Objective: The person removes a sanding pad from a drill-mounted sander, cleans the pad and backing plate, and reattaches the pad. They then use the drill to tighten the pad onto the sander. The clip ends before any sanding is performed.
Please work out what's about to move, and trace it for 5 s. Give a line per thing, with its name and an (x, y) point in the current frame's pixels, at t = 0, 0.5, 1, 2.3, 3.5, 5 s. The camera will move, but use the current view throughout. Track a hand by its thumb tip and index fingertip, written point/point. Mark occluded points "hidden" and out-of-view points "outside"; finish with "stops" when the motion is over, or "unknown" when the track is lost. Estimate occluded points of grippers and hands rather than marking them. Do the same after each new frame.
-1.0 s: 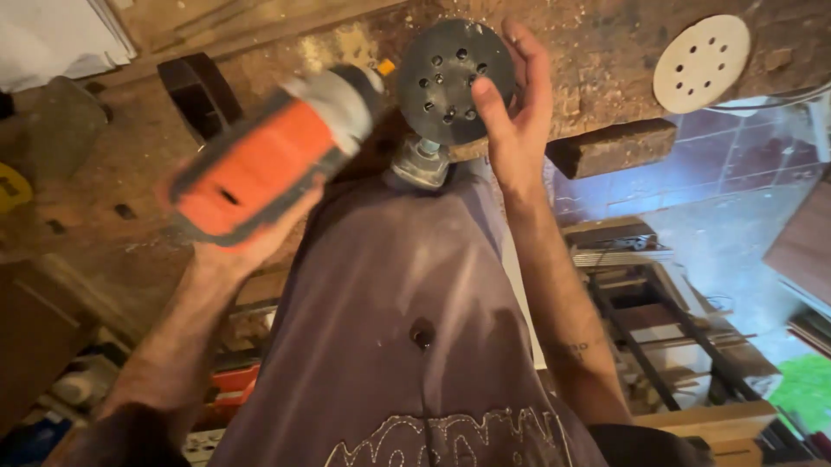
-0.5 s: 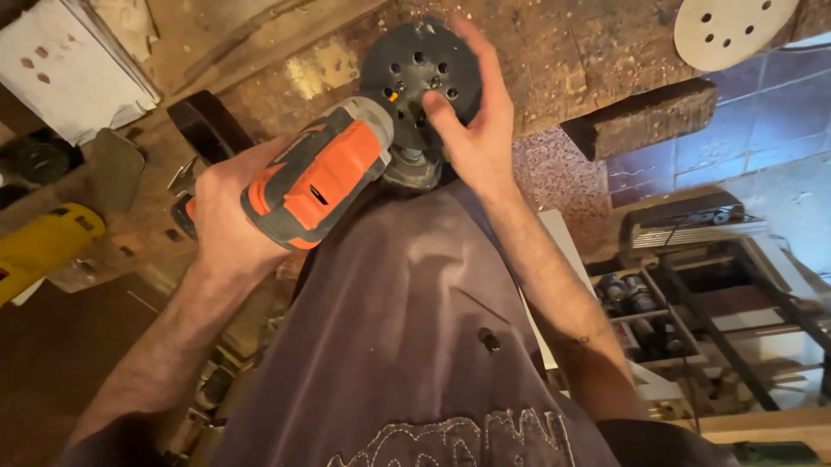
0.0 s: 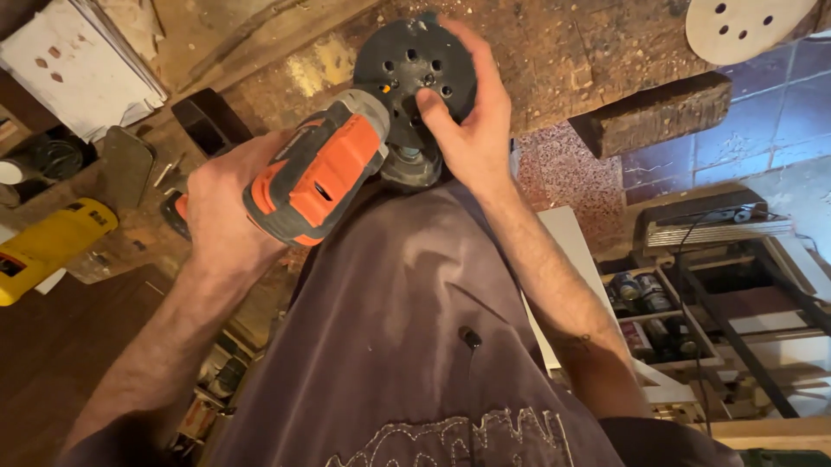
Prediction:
orange and grey cordless drill: (306, 175) (334, 193) (316, 164) (322, 161) (317, 205) (313, 197)
left hand: (295, 181)/(304, 167) (324, 162)/(313, 134) (296, 154)/(298, 162) (299, 162)/(293, 176) (301, 195)/(316, 184) (301, 198)/(317, 191)
right hand: (425, 89)/(445, 26) (433, 92)/(452, 26) (431, 96)/(449, 25) (431, 94)/(450, 27) (435, 97)/(454, 28) (415, 105)/(447, 24)

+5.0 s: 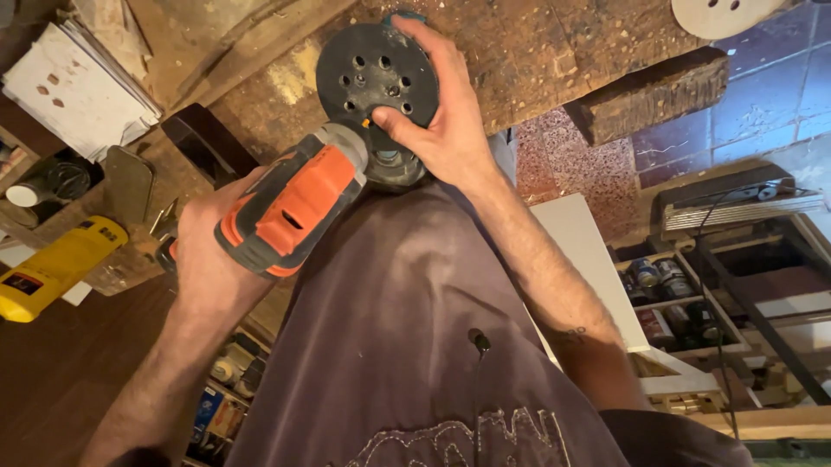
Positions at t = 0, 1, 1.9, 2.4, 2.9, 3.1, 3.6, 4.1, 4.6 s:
orange and grey cordless drill: (286, 208) (287, 203) (307, 204) (310, 206) (308, 204) stops
left hand: (274, 210)/(289, 201) (290, 213)/(272, 229) (293, 223)/(274, 224) (293, 223)/(277, 224) (301, 221)/(277, 217) (301, 217)/(275, 218) stops
right hand: (378, 110)/(402, 25) (386, 108)/(402, 30) (396, 104)/(405, 32) stops

